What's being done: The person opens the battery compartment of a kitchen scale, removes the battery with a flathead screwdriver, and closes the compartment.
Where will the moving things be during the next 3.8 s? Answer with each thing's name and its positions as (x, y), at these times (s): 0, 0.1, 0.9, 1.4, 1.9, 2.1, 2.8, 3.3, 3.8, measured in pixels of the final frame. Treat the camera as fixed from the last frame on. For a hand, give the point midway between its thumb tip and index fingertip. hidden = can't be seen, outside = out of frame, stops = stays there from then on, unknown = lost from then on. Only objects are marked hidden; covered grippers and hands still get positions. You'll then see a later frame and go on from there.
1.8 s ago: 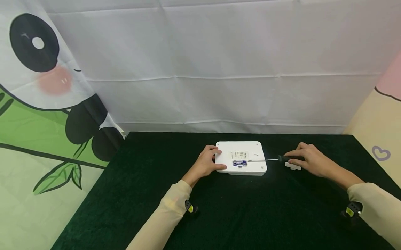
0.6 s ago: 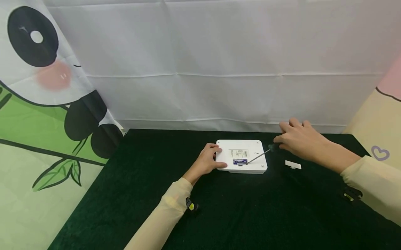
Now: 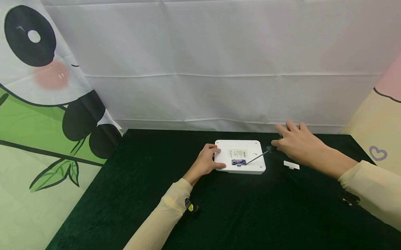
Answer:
dark-handled flathead screwdriver: (271, 149) (273, 150) (273, 149) (272, 148) (272, 147) (272, 148) (277, 154) (278, 155) (273, 148)
right hand: (270, 147) (272, 148) (271, 147) (270, 146) (270, 145) (270, 145) (276, 153) (277, 154) (271, 146)

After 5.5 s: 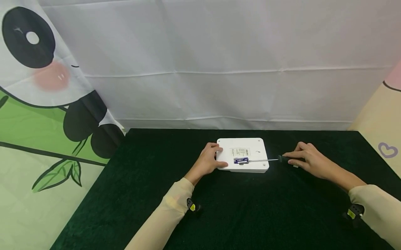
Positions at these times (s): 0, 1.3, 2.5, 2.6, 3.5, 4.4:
dark-handled flathead screwdriver: (281, 159) (287, 161) (329, 155) (329, 155) (329, 159) (329, 159)
right hand: (280, 159) (289, 161) (330, 159) (330, 159) (271, 148) (240, 161)

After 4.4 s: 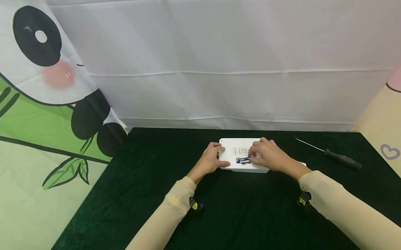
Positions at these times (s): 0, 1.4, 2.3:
blue battery: (244, 159) (261, 159) (306, 157)
right hand: (243, 158) (260, 160) (305, 159)

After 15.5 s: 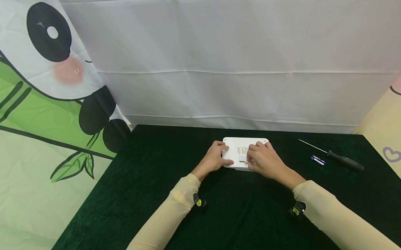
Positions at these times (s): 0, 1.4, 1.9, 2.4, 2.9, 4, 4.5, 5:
white kitchen scale: (247, 154) (248, 154) (248, 154) (248, 154) (248, 154) (252, 149) (251, 145) (249, 151)
left hand: (225, 154) (225, 154) (214, 148) (217, 152) (217, 152) (218, 148) (218, 144) (218, 152)
right hand: (244, 162) (244, 150) (266, 147) (266, 154) (267, 155) (272, 150) (270, 148) (267, 155)

